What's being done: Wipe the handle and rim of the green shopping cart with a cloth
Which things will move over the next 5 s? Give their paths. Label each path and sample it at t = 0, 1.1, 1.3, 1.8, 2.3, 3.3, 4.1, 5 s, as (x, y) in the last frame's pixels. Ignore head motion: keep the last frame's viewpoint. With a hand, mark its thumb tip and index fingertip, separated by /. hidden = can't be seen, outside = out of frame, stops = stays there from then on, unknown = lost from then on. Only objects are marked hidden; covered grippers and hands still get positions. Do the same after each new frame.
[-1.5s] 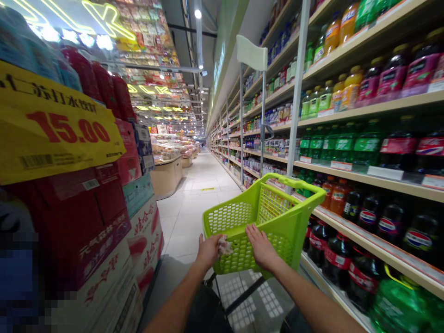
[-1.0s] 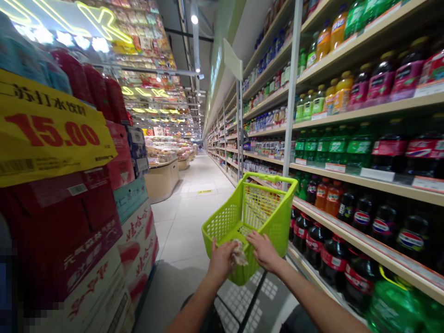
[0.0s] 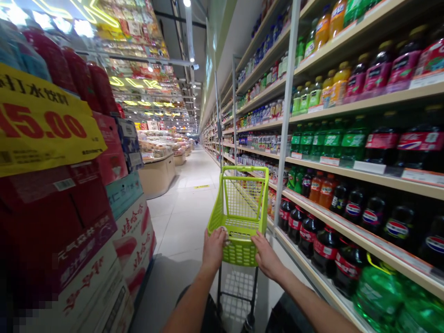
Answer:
crumpled whitish cloth: (225, 235) (231, 238) (232, 238) (231, 236) (234, 238) (240, 240) (260, 232) (252, 238)
left hand: (226, 238)/(230, 234) (244, 247)/(250, 237) (234, 242)/(239, 235) (231, 240)/(237, 233) (232, 241)/(237, 234) (237, 242)/(242, 236) (233, 246)/(234, 226) (218, 243)/(228, 232)
right hand: (260, 257)/(248, 237) (261, 260)/(251, 236) (263, 258)/(255, 234) (264, 252)/(256, 228) (263, 250)/(254, 227) (267, 254)/(258, 232) (265, 241)/(257, 226) (254, 255)/(248, 253)

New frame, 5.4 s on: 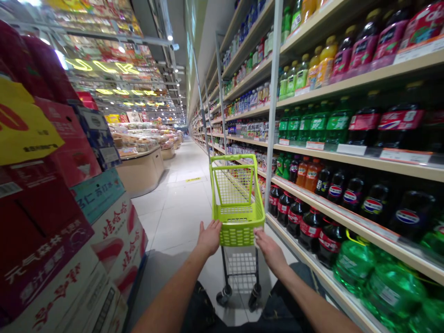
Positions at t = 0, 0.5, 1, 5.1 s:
crumpled whitish cloth: (257, 235) (250, 250) (229, 217) (234, 227)
right hand: (260, 245)/(255, 245) (252, 248)/(245, 247) (233, 229)/(224, 225) (243, 237)/(232, 234)

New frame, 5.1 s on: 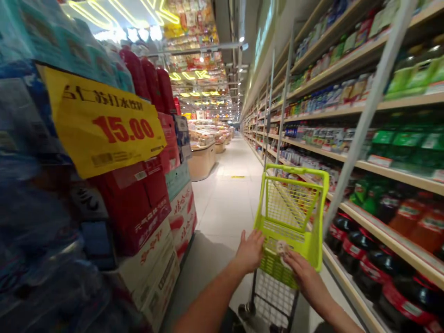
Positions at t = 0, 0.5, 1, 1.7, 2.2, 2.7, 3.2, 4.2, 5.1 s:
green shopping cart: (289, 227) (287, 229) (286, 226) (287, 228) (287, 228) (285, 230) (284, 230) (284, 234) (278, 232)
crumpled whitish cloth: (283, 252) (288, 253) (292, 255) (305, 252) (279, 252) (253, 235) (253, 220) (312, 246) (308, 222)
left hand: (259, 255)/(263, 239) (268, 270)/(265, 247) (267, 281)/(270, 251) (259, 274)/(262, 247) (258, 272)/(264, 249) (253, 274)/(265, 256) (249, 269)/(262, 258) (265, 274)/(267, 259) (248, 280)/(259, 254)

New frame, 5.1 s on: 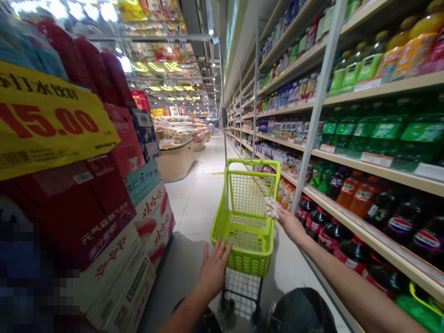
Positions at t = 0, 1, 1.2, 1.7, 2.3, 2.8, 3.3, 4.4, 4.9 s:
green shopping cart: (247, 220) (250, 219) (251, 223) (251, 218) (255, 216) (257, 218) (253, 216) (238, 217) (241, 215)
crumpled whitish cloth: (272, 207) (234, 253) (262, 252) (258, 248) (256, 257) (287, 247) (307, 236) (251, 214) (237, 208)
left hand: (219, 271)/(230, 244) (225, 267)/(227, 242) (219, 264)/(223, 242) (224, 264)/(228, 241) (229, 251)/(234, 240) (260, 261)/(260, 255) (216, 212)/(225, 199) (203, 220)/(213, 207) (182, 218)/(190, 199)
right hand: (276, 221)/(270, 216) (248, 258)/(234, 247) (268, 262)/(254, 249) (263, 259)/(250, 245) (262, 250)/(255, 243) (287, 249)/(284, 243) (307, 234)/(306, 232) (249, 216)/(247, 211) (232, 211)/(229, 207)

